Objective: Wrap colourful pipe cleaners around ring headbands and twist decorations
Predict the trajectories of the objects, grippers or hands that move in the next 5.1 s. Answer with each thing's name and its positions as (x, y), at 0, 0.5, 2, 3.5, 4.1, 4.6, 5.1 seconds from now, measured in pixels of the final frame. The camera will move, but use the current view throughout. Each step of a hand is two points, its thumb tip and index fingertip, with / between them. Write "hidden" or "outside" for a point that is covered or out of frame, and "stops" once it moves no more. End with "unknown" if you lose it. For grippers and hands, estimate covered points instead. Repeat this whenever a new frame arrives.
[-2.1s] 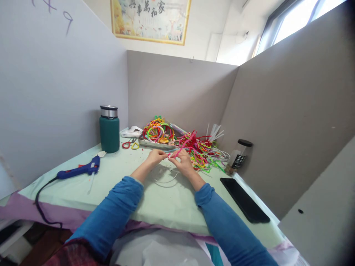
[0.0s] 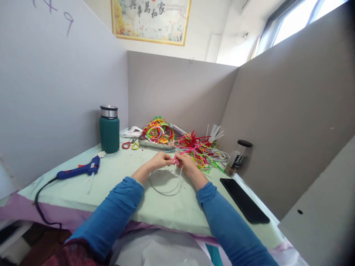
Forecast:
white ring headband: (166, 178) (167, 175) (166, 165) (164, 172) (165, 173) (166, 171) (166, 167)
pink pipe cleaner: (176, 159) (178, 156) (169, 157) (172, 158) (173, 157) (174, 156) (170, 156)
left hand: (178, 163)/(173, 166) (177, 159)/(174, 156) (167, 151)/(165, 156) (172, 160)/(170, 164) (173, 156)/(169, 161) (174, 157)/(173, 155) (170, 153)/(169, 155)

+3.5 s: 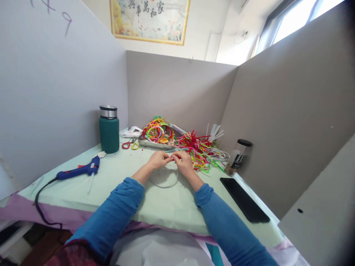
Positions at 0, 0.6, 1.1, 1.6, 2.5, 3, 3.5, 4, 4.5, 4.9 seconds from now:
white ring headband: (164, 172) (165, 173) (166, 171) (167, 167) (165, 161) (165, 162) (165, 170) (165, 174) (165, 172) (167, 167)
left hand: (172, 159)/(170, 163) (173, 156)/(169, 161) (174, 156)/(173, 155) (170, 152)/(169, 155) (167, 152)/(166, 155) (169, 153)/(167, 156) (170, 157)/(171, 158) (174, 160)/(170, 165) (173, 155)/(171, 153) (172, 153)/(171, 153)

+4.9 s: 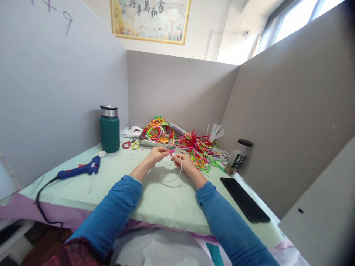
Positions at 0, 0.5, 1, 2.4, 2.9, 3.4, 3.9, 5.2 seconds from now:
white ring headband: (168, 167) (168, 165) (166, 160) (166, 170) (165, 172) (165, 173) (167, 170) (165, 160)
left hand: (172, 152)/(171, 153) (171, 152)/(169, 155) (164, 151)/(164, 153) (171, 158)/(172, 161) (173, 159)/(169, 164) (173, 159)/(170, 163) (173, 155)/(172, 152) (167, 151)/(166, 154)
right hand: (172, 158)/(172, 162) (169, 162)/(169, 165) (176, 152)/(174, 154) (174, 152)/(172, 154) (173, 153)/(172, 155) (174, 153)/(173, 155) (175, 156)/(175, 159) (169, 161)/(169, 161)

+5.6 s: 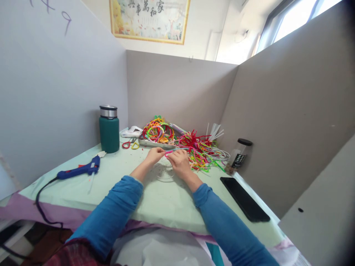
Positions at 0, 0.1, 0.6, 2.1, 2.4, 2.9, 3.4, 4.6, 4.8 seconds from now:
white ring headband: (165, 161) (165, 164) (165, 173) (167, 170) (167, 166) (165, 160) (164, 158) (168, 163) (168, 164)
pink pipe cleaner: (168, 154) (168, 154) (173, 159) (172, 156) (169, 155) (169, 154) (169, 152) (174, 152) (174, 153)
left hand: (167, 153)/(166, 155) (167, 154)/(167, 156) (171, 161)/(171, 163) (172, 154)/(170, 157) (170, 152)/(168, 155) (168, 148)/(166, 152) (166, 147)/(163, 151) (171, 154)/(170, 157) (171, 155)/(170, 158)
right hand: (168, 158)/(166, 158) (168, 157)/(167, 157) (175, 153)/(174, 155) (171, 162)/(170, 165) (171, 159)/(170, 164) (182, 147)/(176, 154) (181, 148)/(178, 150) (172, 156)/(172, 158) (172, 155)/(172, 157)

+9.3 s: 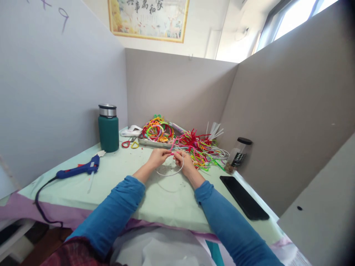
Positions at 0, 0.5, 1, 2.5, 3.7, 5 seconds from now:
left hand: (171, 155)/(172, 154) (170, 154)/(170, 152) (170, 153)/(170, 151) (171, 155)/(171, 153) (167, 151)/(166, 153) (171, 154)/(166, 159)
right hand: (174, 153)/(175, 156) (174, 152)/(175, 156) (174, 152)/(175, 156) (174, 153)/(175, 156) (169, 157)/(169, 161) (172, 153)/(174, 158)

